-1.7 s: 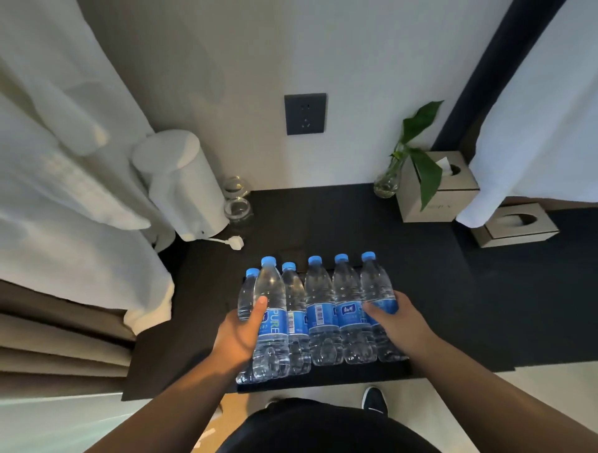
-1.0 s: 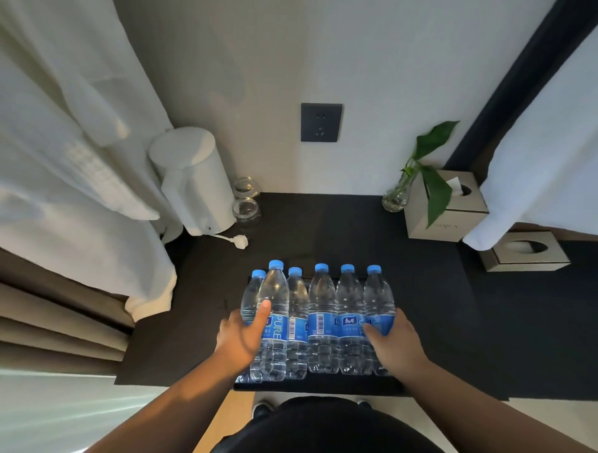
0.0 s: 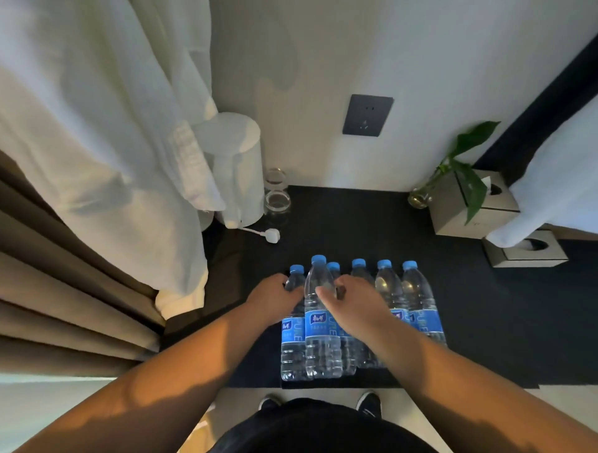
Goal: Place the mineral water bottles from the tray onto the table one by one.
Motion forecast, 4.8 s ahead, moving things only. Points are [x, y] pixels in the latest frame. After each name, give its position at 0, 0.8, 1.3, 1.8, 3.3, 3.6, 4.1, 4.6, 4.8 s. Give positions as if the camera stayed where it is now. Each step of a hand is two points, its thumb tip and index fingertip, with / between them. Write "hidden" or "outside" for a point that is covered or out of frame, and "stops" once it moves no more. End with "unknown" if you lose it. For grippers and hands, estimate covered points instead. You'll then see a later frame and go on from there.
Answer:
water bottle with blue cap: [293, 327] [296, 333] [298, 308] [320, 220] [317, 173] stops
water bottle with blue cap: [321, 320] [328, 325] [331, 309] [346, 222] [341, 182] stops
water bottle with blue cap: [344, 327] [344, 327] [344, 327] [344, 327] [344, 327] [344, 327] [332, 314] [330, 315] [333, 299]
water bottle with blue cap: [364, 318] [364, 318] [364, 318] [364, 318] [364, 318] [364, 318] [360, 329] [364, 329] [366, 317]
left hand: [306, 285]/[294, 298] [306, 293]/[309, 286] [312, 292]/[306, 268] [330, 209]/[325, 193] [333, 247]/[321, 233] [340, 267]/[327, 260] [345, 292]/[329, 294] [339, 294]/[326, 281] [343, 281]/[327, 263]
right hand: [319, 285]/[333, 298] [316, 292]/[324, 290] [319, 274]/[326, 272] [334, 195]/[349, 181] [342, 238]/[349, 226] [349, 266]/[355, 249] [349, 290]/[352, 282] [340, 286]/[350, 298] [352, 266]/[357, 282]

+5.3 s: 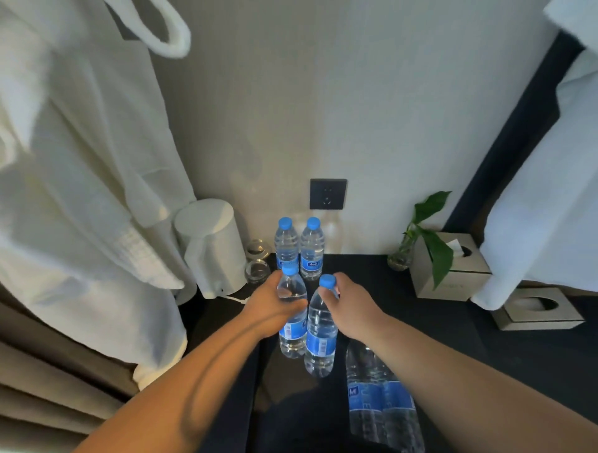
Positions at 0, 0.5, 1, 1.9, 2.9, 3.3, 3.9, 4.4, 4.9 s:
water bottle with blue cap: [292, 315] [286, 271] [284, 267] stops
water bottle with blue cap: [322, 331] [338, 263] [333, 253] stops
water bottle with blue cap: [365, 392] [365, 392] [365, 392] [365, 392] [347, 388] [340, 365] [318, 290] [317, 276] [314, 266]
water bottle with blue cap: [397, 394] [397, 394] [397, 394] [397, 394] [384, 390] [376, 362] [346, 295] [339, 277] [337, 276]
left hand: [304, 304]/[296, 284] [295, 268]/[284, 244] [293, 268]/[283, 244] [328, 346]/[314, 334] [365, 356]/[354, 367] [359, 343]/[341, 332] [329, 284]/[324, 275] [323, 270]/[324, 266] [322, 246]/[307, 231]
right hand: [321, 286]/[326, 287] [340, 240]/[345, 232] [333, 237]/[340, 227] [358, 327]/[359, 320] [361, 367]/[380, 353] [354, 343]/[364, 320] [332, 288]/[343, 263] [325, 268]/[331, 259] [327, 249]/[339, 241]

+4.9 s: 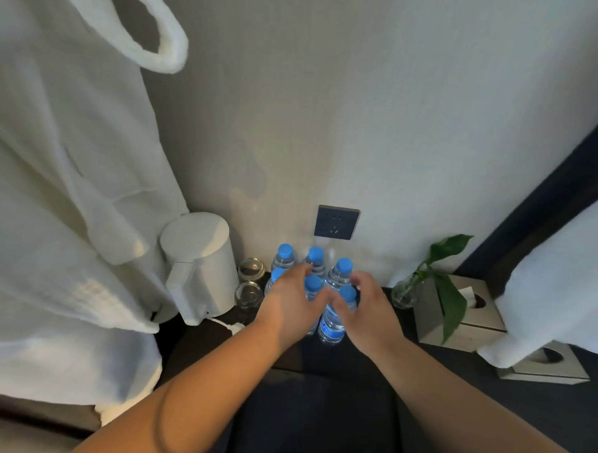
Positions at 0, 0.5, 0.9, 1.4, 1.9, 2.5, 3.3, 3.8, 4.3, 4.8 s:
water bottle with blue cap: [283, 264] [285, 264] [286, 267] [289, 263] [289, 261] [290, 261] hidden hidden [299, 273] [299, 273]
left hand: [325, 286]/[309, 264] [289, 252]/[285, 240] [291, 258]/[288, 253] [293, 247]/[289, 242] [295, 245]/[291, 239] [296, 246]/[291, 238] [318, 256]/[320, 236] [321, 253]/[320, 235] [321, 246]/[320, 234] [321, 247]/[320, 236]
right hand: [331, 292]/[345, 281] [309, 256]/[316, 249] [311, 255]/[314, 250] [312, 246]/[317, 239] [313, 244]/[320, 238] [313, 245]/[324, 241] [339, 259]/[345, 256] [346, 252]/[347, 244] [343, 249]/[348, 245] [342, 249]/[351, 246]

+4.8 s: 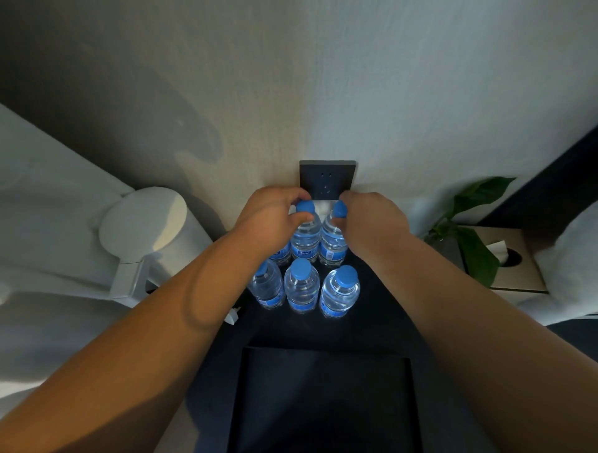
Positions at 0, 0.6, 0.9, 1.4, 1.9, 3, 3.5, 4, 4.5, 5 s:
water bottle with blue cap: [282, 252] [282, 252] [282, 252] [282, 252] [282, 252] [274, 233] [272, 235] [268, 220] stops
water bottle with blue cap: [306, 234] [304, 234] [304, 233] [303, 232] [303, 231] [293, 233] stops
water bottle with blue cap: [334, 236] [335, 234] [334, 233] [333, 232] [333, 232] [332, 234] [330, 237] [337, 219] stops
left hand: [310, 215]/[308, 200] [310, 216]/[302, 199] [309, 215]/[300, 199] [311, 210]/[296, 193] [311, 210]/[295, 194] [264, 210]/[267, 199] [278, 213]/[265, 184] [265, 278]/[267, 253] [267, 265]/[268, 252] [262, 256]/[260, 248]
right hand: [337, 214]/[348, 208] [333, 208]/[354, 197] [333, 207]/[351, 201] [332, 206]/[352, 200] [331, 206]/[351, 195] [353, 220]/[343, 198] [332, 218]/[340, 198] [292, 276]/[299, 257] [300, 259]/[299, 244] [298, 260]/[306, 244]

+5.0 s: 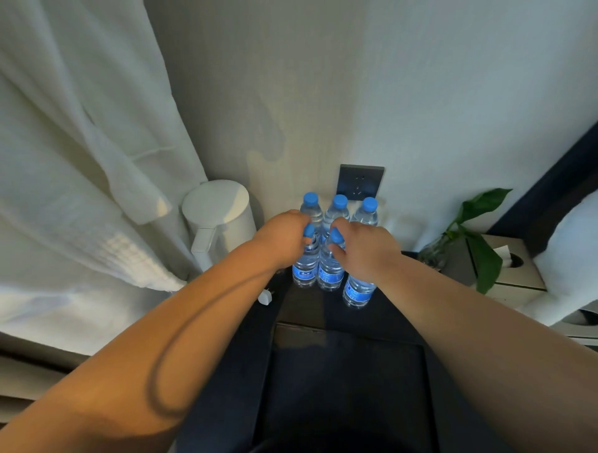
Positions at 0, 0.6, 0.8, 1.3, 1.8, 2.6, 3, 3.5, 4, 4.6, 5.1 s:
water bottle with blue cap: [306, 260] [306, 261] [306, 261] [306, 261] [306, 260] [305, 260] [305, 256] [305, 248] [305, 249] [310, 273] [310, 273]
water bottle with blue cap: [361, 285] [361, 285] [361, 285] [361, 285] [361, 285] [361, 285] [361, 285] [361, 285] [361, 285] [361, 280] [360, 265]
left hand: [304, 237]/[303, 231] [305, 242]/[307, 232] [313, 239]/[303, 231] [303, 242]/[304, 236] [301, 241]/[303, 236] [301, 239]/[302, 231] [300, 236]/[304, 230] [305, 228]/[306, 225] [307, 230]/[309, 223] [333, 248]/[343, 214] [333, 251]/[342, 213]
right hand: [333, 242]/[340, 230] [333, 242]/[342, 229] [333, 243]/[342, 229] [329, 239]/[336, 219] [337, 240]/[344, 232] [335, 237]/[343, 233] [339, 233]/[343, 226] [337, 228]/[340, 211] [336, 230]/[343, 210] [361, 252]/[378, 250] [366, 239]/[374, 232]

